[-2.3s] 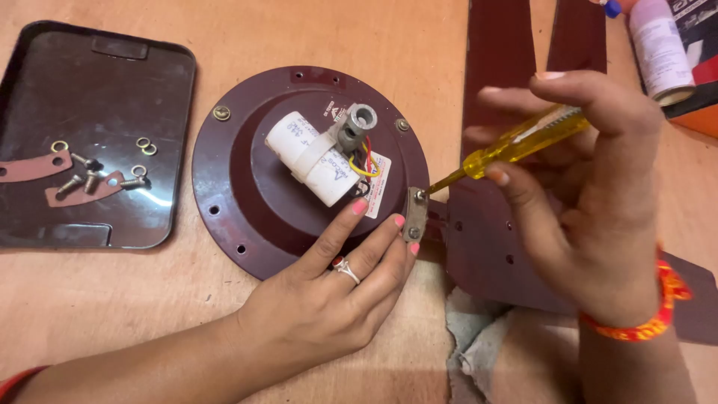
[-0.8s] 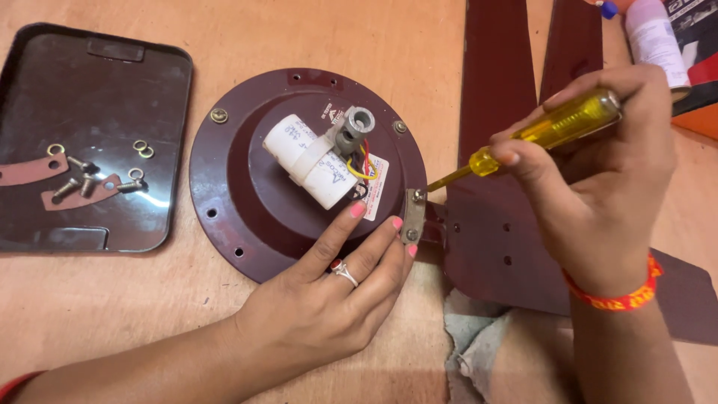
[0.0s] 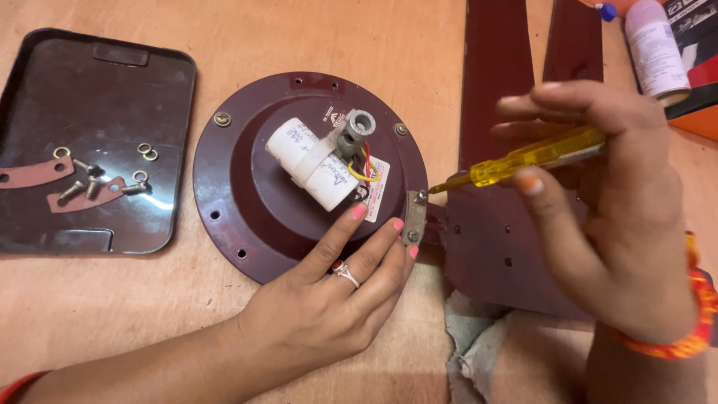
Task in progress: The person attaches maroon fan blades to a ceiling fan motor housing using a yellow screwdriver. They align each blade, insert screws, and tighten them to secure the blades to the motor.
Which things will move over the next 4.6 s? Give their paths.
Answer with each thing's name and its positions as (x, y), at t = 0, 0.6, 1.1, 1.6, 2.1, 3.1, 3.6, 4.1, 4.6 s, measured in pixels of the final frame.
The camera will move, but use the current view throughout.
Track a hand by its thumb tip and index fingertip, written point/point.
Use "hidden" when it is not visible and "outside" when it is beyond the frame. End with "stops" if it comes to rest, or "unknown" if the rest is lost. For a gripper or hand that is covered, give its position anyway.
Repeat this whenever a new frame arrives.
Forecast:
yellow screwdriver: (518, 162) (514, 162) (514, 179) (515, 149) (515, 152) (519, 175) (532, 170) (521, 178) (516, 186)
right hand: (517, 176)/(563, 102) (502, 150)/(552, 83) (482, 181)/(571, 129) (511, 155)/(571, 86) (496, 148)/(565, 74) (512, 166)/(552, 151) (526, 144)/(574, 175) (511, 169)/(502, 168) (506, 202)/(544, 146)

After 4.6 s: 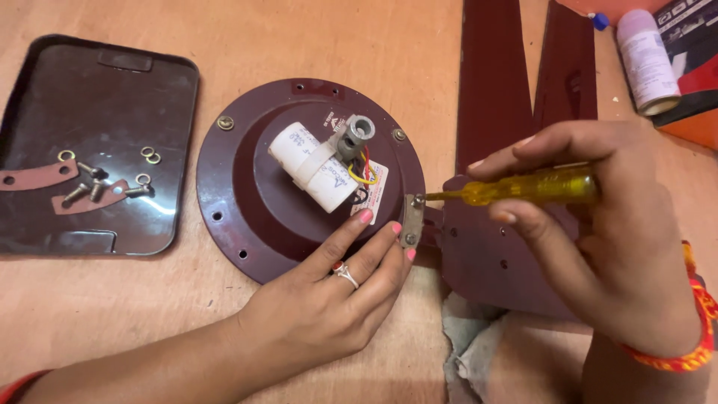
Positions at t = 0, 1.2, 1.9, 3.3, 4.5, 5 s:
yellow screwdriver: (514, 189) (497, 167) (548, 183) hidden (484, 150) hidden
left hand: (369, 298)/(397, 254) (368, 297)/(396, 253) (376, 302)/(401, 268) (455, 166)/(553, 76) (449, 176)/(553, 67) (463, 179)/(549, 110)
right hand: (504, 204)/(539, 150) (468, 169)/(504, 123) (513, 170)/(566, 160) (497, 213)/(489, 187) (501, 208)/(504, 203) (501, 209)/(506, 201)

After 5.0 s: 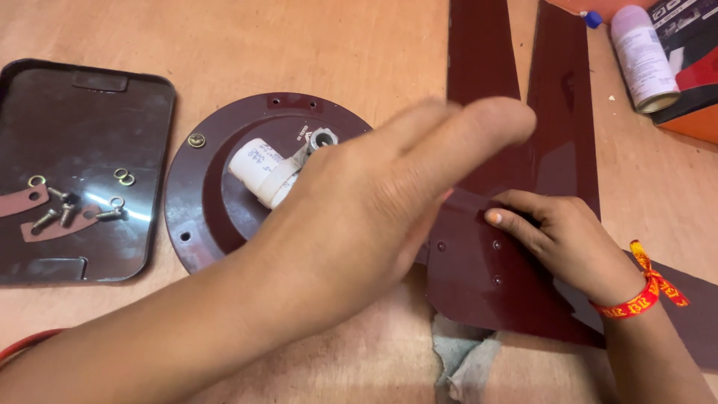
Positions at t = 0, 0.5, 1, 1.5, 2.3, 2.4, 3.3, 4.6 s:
yellow screwdriver: hidden hidden hidden hidden (482, 137) (473, 108) (482, 130) (607, 173)
left hand: (431, 192)/(507, 121) (450, 184)/(525, 117) (459, 149)/(491, 113) (426, 188)/(507, 113) (566, 94)/(573, 59) (543, 68)/(548, 37) (534, 152)/(539, 119) (399, 222)/(390, 223)
right hand: (484, 213)/(490, 205) (483, 214)/(489, 209) (485, 214)/(491, 205) (494, 215)/(496, 204) (502, 218)/(500, 213) (501, 221)/(495, 207) (487, 218)/(481, 202) (530, 173)/(544, 143)

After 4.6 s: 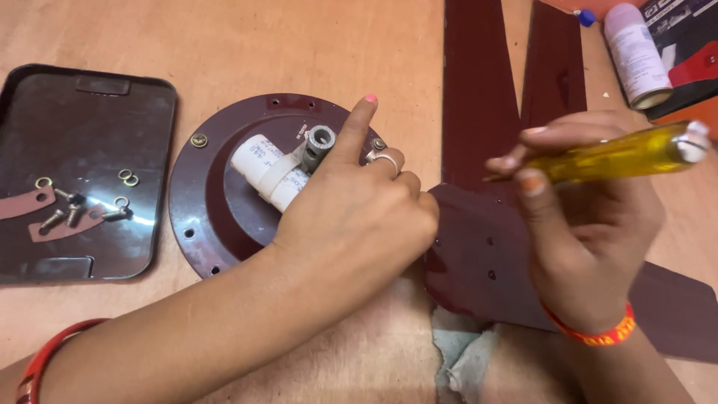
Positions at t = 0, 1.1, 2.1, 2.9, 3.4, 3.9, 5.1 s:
yellow screwdriver: (595, 160) (551, 215) (580, 198) (579, 197) (575, 201) (576, 205) (572, 207)
maroon fan blade: (567, 275) (566, 284) (586, 278) (585, 280) (583, 282) stops
left hand: (396, 215)/(387, 216) (385, 216)/(391, 217) (399, 206)/(400, 200) (396, 216)/(396, 209) (398, 204)/(394, 206) (400, 213)/(400, 211) (397, 211)/(406, 204)
right hand: (521, 163)/(534, 134) (535, 220)/(539, 210) (579, 210)/(572, 214) (580, 212)/(576, 216) (578, 215)/(574, 221) (574, 216)/(571, 223) (571, 219)/(570, 223)

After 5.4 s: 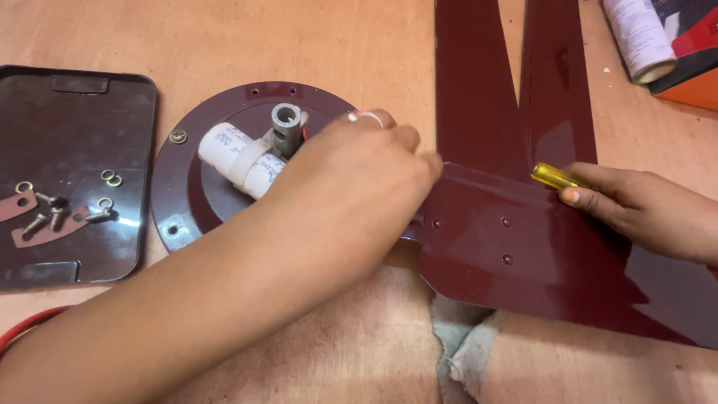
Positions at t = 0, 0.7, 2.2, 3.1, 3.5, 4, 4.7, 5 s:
yellow screwdriver: (563, 182) (560, 181) (556, 185) (552, 186) (548, 193) (542, 197) stops
left hand: (377, 201)/(392, 190) (377, 182)/(377, 185) (378, 192)/(382, 198) (382, 200)/(376, 211) (378, 198)/(373, 204) (383, 198)/(380, 204) (382, 194)/(381, 202) (382, 201)/(376, 212)
right hand: (565, 193)/(561, 197) (561, 193)/(557, 203) (553, 196)/(556, 201) (549, 198)/(552, 205) (542, 204)/(542, 209) (537, 209)/(540, 214) stops

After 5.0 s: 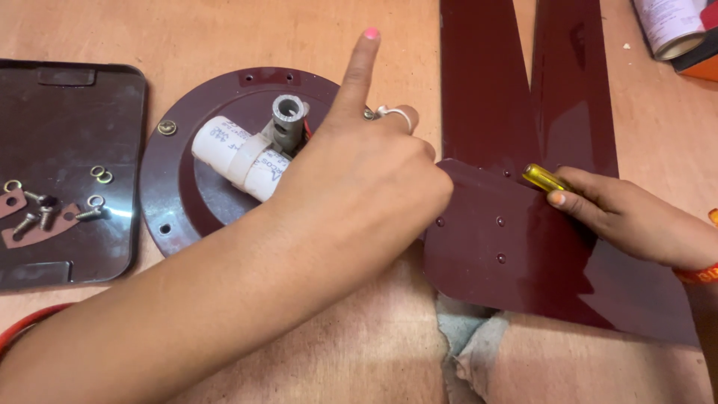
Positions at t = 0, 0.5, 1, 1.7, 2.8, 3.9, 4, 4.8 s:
yellow screwdriver: (553, 185) (567, 188) (562, 210) (571, 258) (610, 179) (441, 348) (468, 343) (468, 343)
maroon fan motor housing: (260, 183) (265, 183) (283, 179) (283, 179) (290, 166) (292, 171) (294, 169) (311, 172)
maroon fan blade: (568, 259) (571, 260) (566, 279) (550, 329) (592, 268) (594, 282) (597, 279) (641, 301)
left hand: (388, 191)/(382, 202) (381, 195)/(371, 207) (363, 206)/(356, 198) (367, 226)/(361, 213) (386, 261)/(398, 159) (383, 231)/(400, 168) (385, 229)/(401, 167) (409, 217)/(406, 158)
right hand: (542, 198)/(547, 204) (559, 198)/(560, 195) (550, 219)/(557, 209) (562, 271)/(572, 254) (605, 199)/(596, 200) (443, 384)/(448, 319) (470, 403)/(478, 328) outside/(713, 278)

